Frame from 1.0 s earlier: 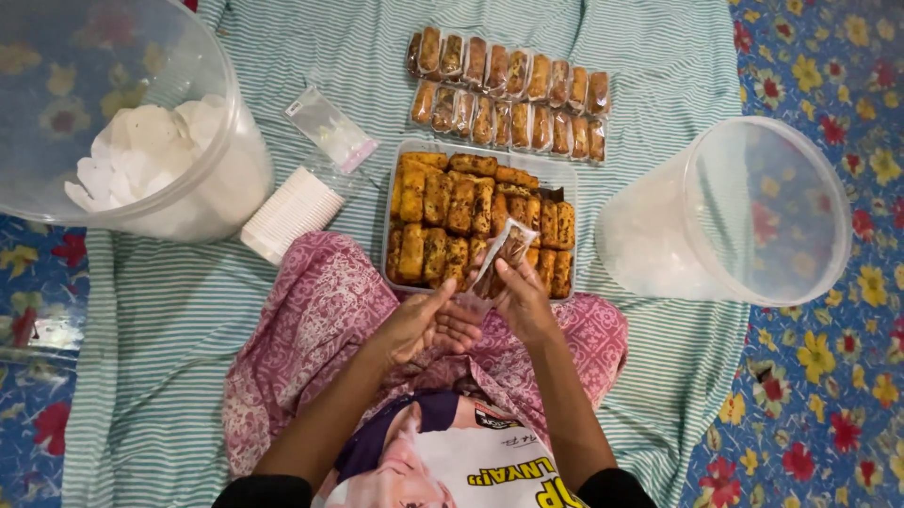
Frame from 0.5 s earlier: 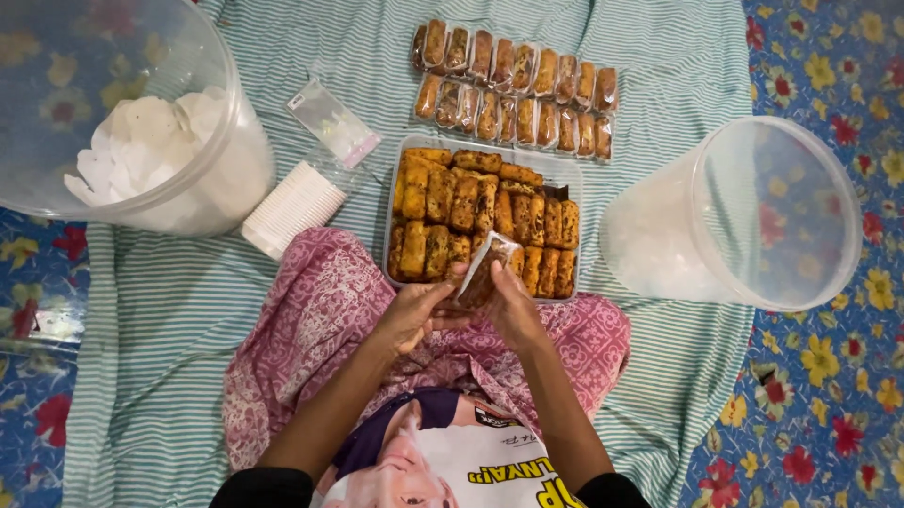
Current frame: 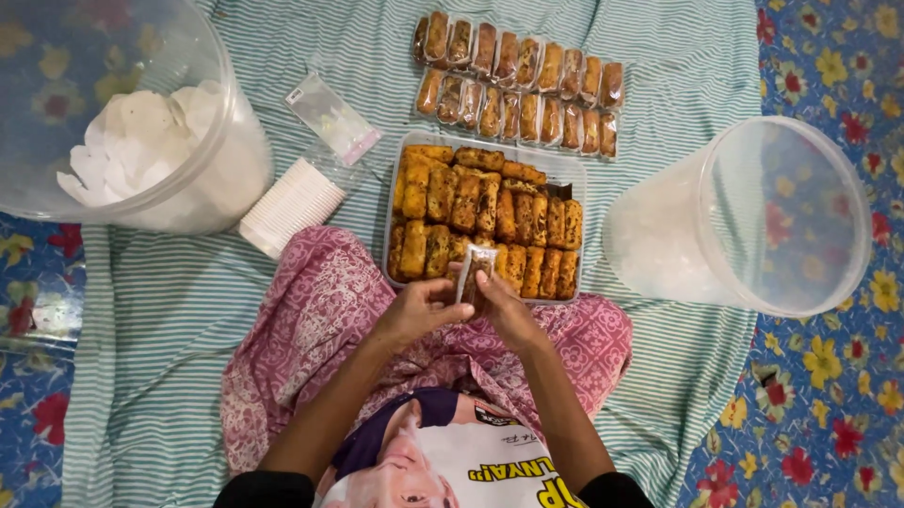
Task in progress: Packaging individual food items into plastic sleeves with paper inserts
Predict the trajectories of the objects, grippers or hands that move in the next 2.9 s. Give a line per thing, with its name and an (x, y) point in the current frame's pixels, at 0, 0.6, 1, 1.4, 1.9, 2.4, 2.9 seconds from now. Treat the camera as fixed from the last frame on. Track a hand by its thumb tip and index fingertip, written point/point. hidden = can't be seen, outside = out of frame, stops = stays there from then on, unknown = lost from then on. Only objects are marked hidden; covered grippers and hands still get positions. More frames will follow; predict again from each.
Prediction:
small brown cake in a clear plastic sleeve with paper insert: (476, 278) (463, 265) (469, 266) (462, 300) (460, 315) (460, 315) (461, 298)
left hand: (470, 313)/(467, 294) (462, 298)/(453, 270) (465, 299)/(450, 264) (457, 269)/(455, 257) (465, 271)/(466, 267) (458, 279)/(456, 275) (459, 243)/(451, 243)
right hand: (475, 273)/(463, 258) (464, 287)/(463, 269) (467, 289)/(468, 275) (467, 320)/(462, 303) (470, 337)/(462, 322) (465, 333)/(458, 314) (470, 314)/(462, 306)

